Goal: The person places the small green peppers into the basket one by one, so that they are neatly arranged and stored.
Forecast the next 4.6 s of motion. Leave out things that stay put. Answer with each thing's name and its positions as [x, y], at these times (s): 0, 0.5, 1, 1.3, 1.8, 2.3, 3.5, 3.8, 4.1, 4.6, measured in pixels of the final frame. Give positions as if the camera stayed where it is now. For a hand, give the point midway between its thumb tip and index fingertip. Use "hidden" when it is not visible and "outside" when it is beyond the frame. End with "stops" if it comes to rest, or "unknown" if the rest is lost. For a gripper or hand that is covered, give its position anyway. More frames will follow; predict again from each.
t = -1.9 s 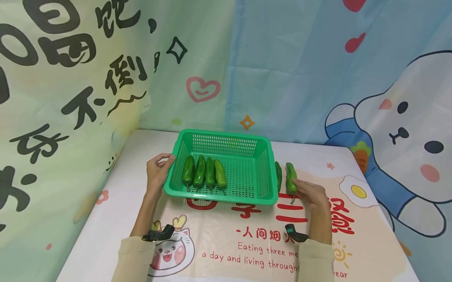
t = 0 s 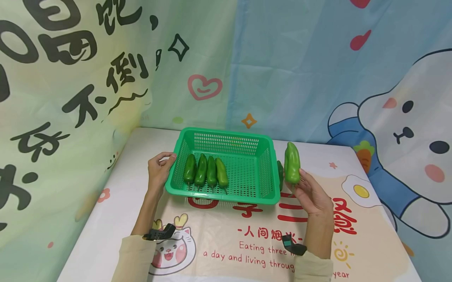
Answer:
light green pepper: [292, 163] [282, 159] [263, 155] [252, 155] [240, 161] [233, 164] [231, 171] [231, 172] stops
right hand: [300, 165] [290, 163] [273, 160] [261, 160] [248, 164] [241, 166] [239, 170] [240, 171] [242, 172] [245, 171]

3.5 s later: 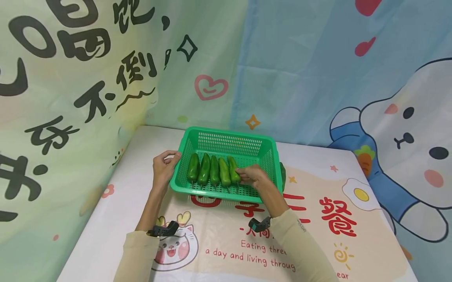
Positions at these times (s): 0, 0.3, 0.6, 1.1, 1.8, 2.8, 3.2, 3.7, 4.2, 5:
right hand: [242, 170] [243, 171] [245, 172] [248, 171] [273, 167] [298, 186] [290, 183] [286, 180] [285, 178] [289, 175]

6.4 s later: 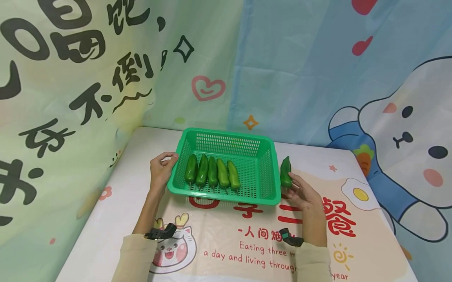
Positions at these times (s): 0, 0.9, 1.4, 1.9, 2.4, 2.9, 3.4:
dark green pepper: [286, 172] [286, 165] [277, 164] [264, 163] [253, 167] [248, 169] [245, 172]
right hand: [291, 172] [293, 165] [284, 165] [270, 165] [261, 168] [256, 170] [254, 173]

